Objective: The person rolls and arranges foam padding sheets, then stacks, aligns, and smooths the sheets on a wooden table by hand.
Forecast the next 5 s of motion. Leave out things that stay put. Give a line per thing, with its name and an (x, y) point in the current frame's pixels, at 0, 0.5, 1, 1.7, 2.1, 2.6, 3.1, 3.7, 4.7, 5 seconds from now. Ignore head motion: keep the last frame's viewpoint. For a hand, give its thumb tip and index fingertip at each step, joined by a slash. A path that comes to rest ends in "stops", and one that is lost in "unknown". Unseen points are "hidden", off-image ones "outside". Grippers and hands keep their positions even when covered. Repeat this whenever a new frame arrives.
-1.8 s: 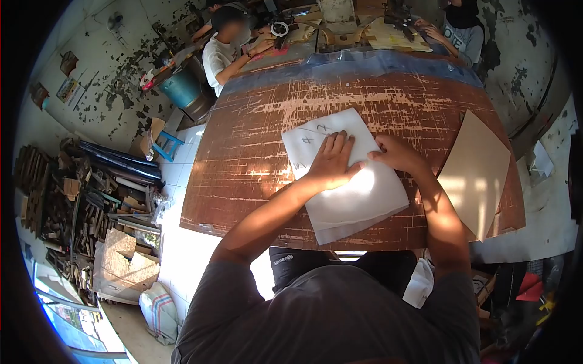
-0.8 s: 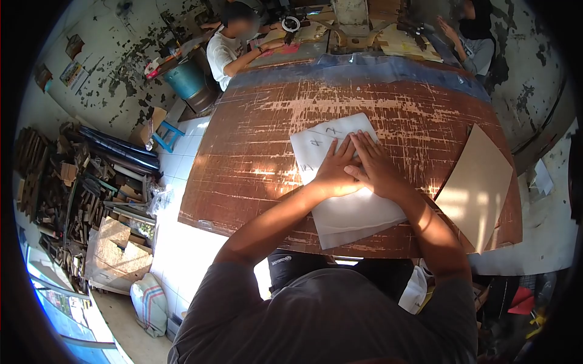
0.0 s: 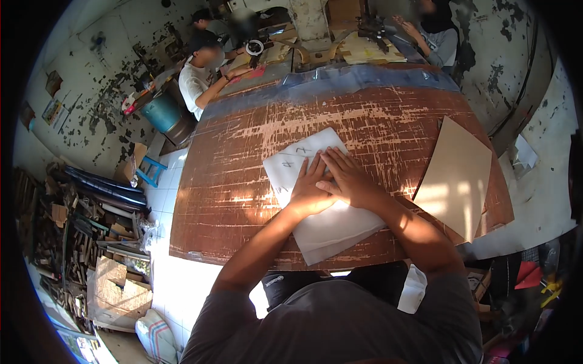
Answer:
left hand: (342, 191)/(338, 162) (343, 193)/(339, 163) (337, 187)/(334, 158) (324, 166)/(319, 152) (316, 178)/(314, 163) (151, 275)/(148, 271) (236, 279)/(227, 262) (228, 270)/(227, 261) (212, 276)/(208, 264) (229, 273)/(219, 260)
right hand: (320, 186)/(326, 152) (320, 187)/(327, 152) (318, 181)/(326, 151) (306, 245)/(311, 214) (305, 244)/(307, 216) (304, 242)/(302, 217) unknown

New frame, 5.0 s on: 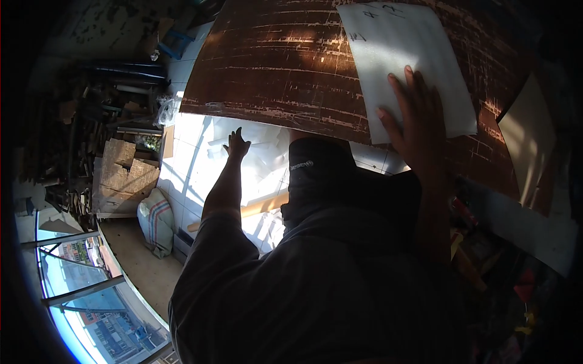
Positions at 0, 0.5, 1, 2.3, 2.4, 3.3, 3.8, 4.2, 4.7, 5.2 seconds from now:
left hand: (248, 144)/(239, 128) (313, 108)/(308, 100) (338, 118)/(334, 109) (371, 197)/(394, 178) (387, 155)/(398, 127) (392, 149)/(401, 112) (395, 151)/(405, 113) (399, 147)/(406, 117) (398, 146)/(403, 114) (396, 145)/(399, 124)
right hand: (382, 110)/(396, 78) (384, 112)/(399, 78) (385, 111)/(400, 77) (385, 114)/(399, 77) (385, 113)/(399, 78) (400, 111)/(406, 82) (411, 109)/(417, 84) (411, 109)/(417, 85) (415, 109)/(420, 86) (410, 108)/(415, 85)

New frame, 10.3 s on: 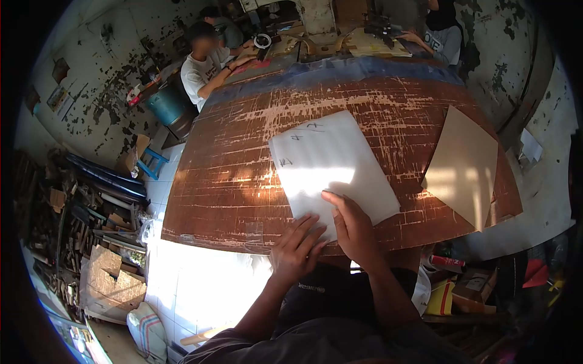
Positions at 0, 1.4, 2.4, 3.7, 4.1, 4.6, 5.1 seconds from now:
stack of white foam sheets with handwritten marks: (334, 171) (336, 175) (334, 165) (334, 163) (335, 161) (335, 154) (336, 170)
left hand: (324, 241)/(323, 228) (323, 249)/(319, 232) (300, 133)/(284, 115) (295, 130)/(287, 116) (293, 132)/(284, 113) (289, 131)/(286, 115) (288, 135)/(287, 133)
right hand: (337, 212)/(328, 195) (314, 156)/(314, 131) (356, 126)/(363, 108) (365, 106)/(349, 109) (357, 123)/(347, 113) (356, 126)/(350, 109) (355, 127)/(359, 124)

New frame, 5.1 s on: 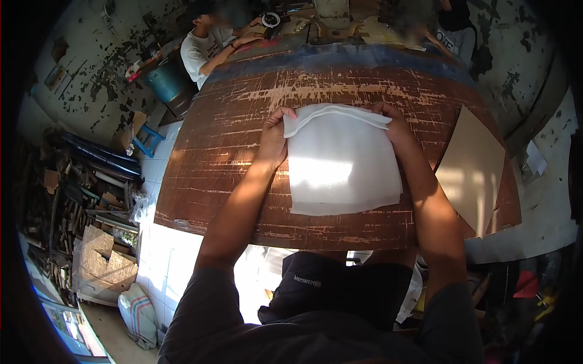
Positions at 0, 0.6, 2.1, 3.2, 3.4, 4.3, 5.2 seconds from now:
stack of white foam sheets with handwritten marks: (342, 159) (340, 156) (347, 151) (335, 140) (338, 144) (340, 152) (340, 153)
left hand: (295, 118)/(295, 117) (292, 117)/(292, 121) (309, 117)/(295, 93) (288, 104)/(301, 99) (303, 113)/(300, 100) (313, 123)/(307, 106) (311, 127)/(310, 112)
right hand: (368, 117)/(373, 115) (372, 112)/(370, 108) (376, 101)/(379, 96) (364, 109)/(360, 104) (360, 114)/(364, 102) (352, 125)/(362, 105) (352, 126)/(362, 105)

